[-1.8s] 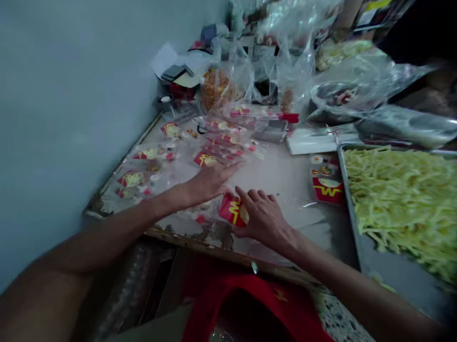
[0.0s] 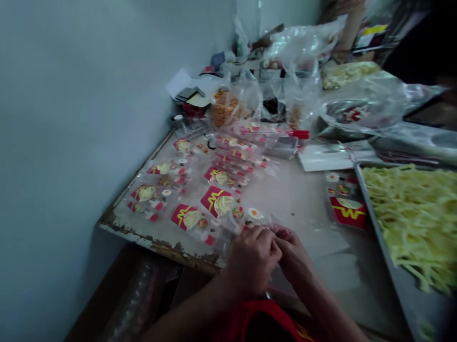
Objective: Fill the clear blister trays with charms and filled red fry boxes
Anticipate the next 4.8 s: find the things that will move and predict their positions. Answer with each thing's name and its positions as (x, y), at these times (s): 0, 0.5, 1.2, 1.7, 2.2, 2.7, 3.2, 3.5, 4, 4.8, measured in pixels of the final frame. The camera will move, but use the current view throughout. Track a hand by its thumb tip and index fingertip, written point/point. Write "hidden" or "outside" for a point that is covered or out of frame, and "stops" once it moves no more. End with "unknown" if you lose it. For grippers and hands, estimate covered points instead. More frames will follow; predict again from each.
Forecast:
blister tray with red fry box and charms: (230, 209) (205, 197) stops
blister tray with red fry box and charms: (346, 201) (346, 201) (348, 194) (328, 210) (375, 253) (381, 243) (355, 235) (365, 241) (385, 224) (385, 193)
clear plastic sleeve bag: (234, 215) (207, 198) stops
clear plastic sleeve bag: (295, 272) (295, 272) (296, 252) (278, 220) (279, 233) (276, 236) (292, 235) (291, 232) (304, 230) (294, 228)
left hand: (268, 238)/(272, 241) (235, 209)/(237, 204) (309, 225)/(300, 227) (290, 202)/(279, 207) (286, 218)/(284, 200) (276, 216)/(265, 193) (286, 215)/(282, 210) (300, 215)/(277, 197) (317, 206)/(305, 205) (316, 217)/(300, 210)
right hand: (263, 233)/(265, 239) (247, 224)/(246, 210) (350, 220)/(343, 223) (344, 215)/(309, 201) (388, 266)/(335, 233) (390, 252)/(349, 218) (361, 244)/(327, 215) (373, 253)/(335, 219) (390, 237)/(362, 193) (383, 202)/(380, 156)

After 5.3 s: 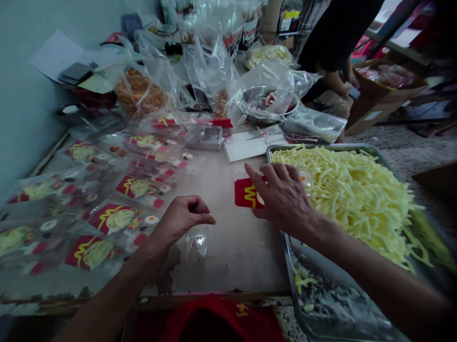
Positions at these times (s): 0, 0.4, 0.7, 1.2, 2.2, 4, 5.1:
blister tray with red fry box and charms: (263, 191) (256, 201) (251, 232) (224, 247) (178, 240) (173, 241) (185, 241)
clear plastic sleeve bag: (194, 244) (192, 239) (201, 240) (177, 267) (128, 250) hidden (148, 239)
left hand: (216, 220)/(206, 216) (218, 208)/(211, 209) (210, 223)/(202, 225) (192, 248)/(196, 243) (147, 221)/(153, 210) (143, 220)/(148, 225) (159, 230)/(161, 230)
right hand: (256, 202)/(247, 164) (251, 215)/(242, 176) (254, 251)/(233, 207) (226, 272)/(201, 224) (162, 258)/(170, 217) (165, 237)/(166, 218) (165, 241)/(167, 213)

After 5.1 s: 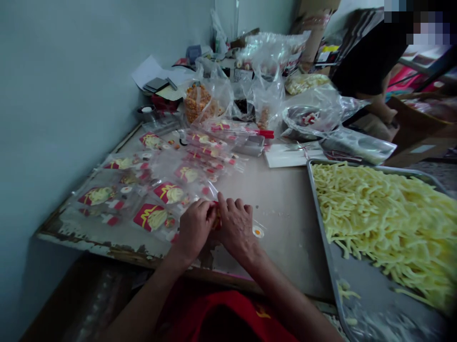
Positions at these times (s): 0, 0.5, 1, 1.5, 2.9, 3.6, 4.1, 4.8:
blister tray with red fry box and charms: (232, 223) (233, 216) (238, 220) (243, 221) (247, 212) (219, 213) (195, 216) (177, 179)
clear plastic sleeve bag: (204, 214) (202, 210) (207, 211) (208, 211) (224, 207) (212, 212) (198, 216) (179, 181)
left hand: (213, 208)/(214, 209) (200, 216)/(207, 209) (208, 219)/(210, 220) (223, 215)/(223, 209) (221, 208)/(224, 211) (211, 220)/(215, 223) (229, 233)/(234, 236) (187, 185)/(192, 179)
right hand: (215, 220)/(220, 196) (219, 225)/(231, 195) (222, 227)/(237, 197) (226, 226)/(235, 197) (277, 230)/(275, 236) (256, 226)/(253, 236) (228, 225)/(231, 233) (211, 197)/(213, 195)

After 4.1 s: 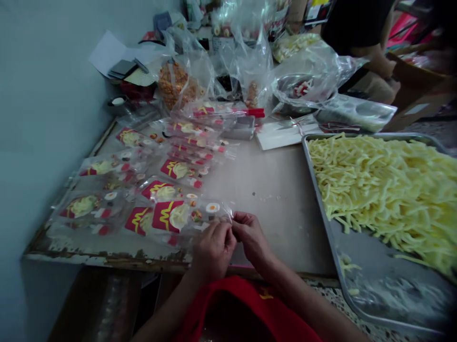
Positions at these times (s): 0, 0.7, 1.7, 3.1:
blister tray with red fry box and charms: (186, 218) (164, 177) hidden (171, 168)
clear plastic sleeve bag: (189, 218) (166, 179) hidden (174, 170)
stack of clear sleeve bags: (287, 132) (287, 132) (285, 131) (287, 121)
left hand: (226, 229)/(232, 231) (177, 182)/(182, 175) (287, 133)/(283, 123) unknown
right hand: (224, 221)/(229, 228) (203, 193)/(205, 190) (303, 135)/(301, 133) (309, 123)/(307, 125)

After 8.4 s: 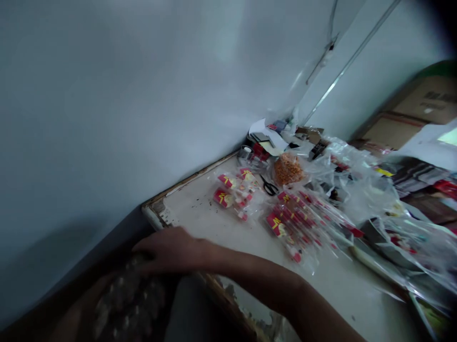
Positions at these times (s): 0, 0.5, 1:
right hand: (136, 270)/(142, 250) (233, 200)/(238, 175) unknown

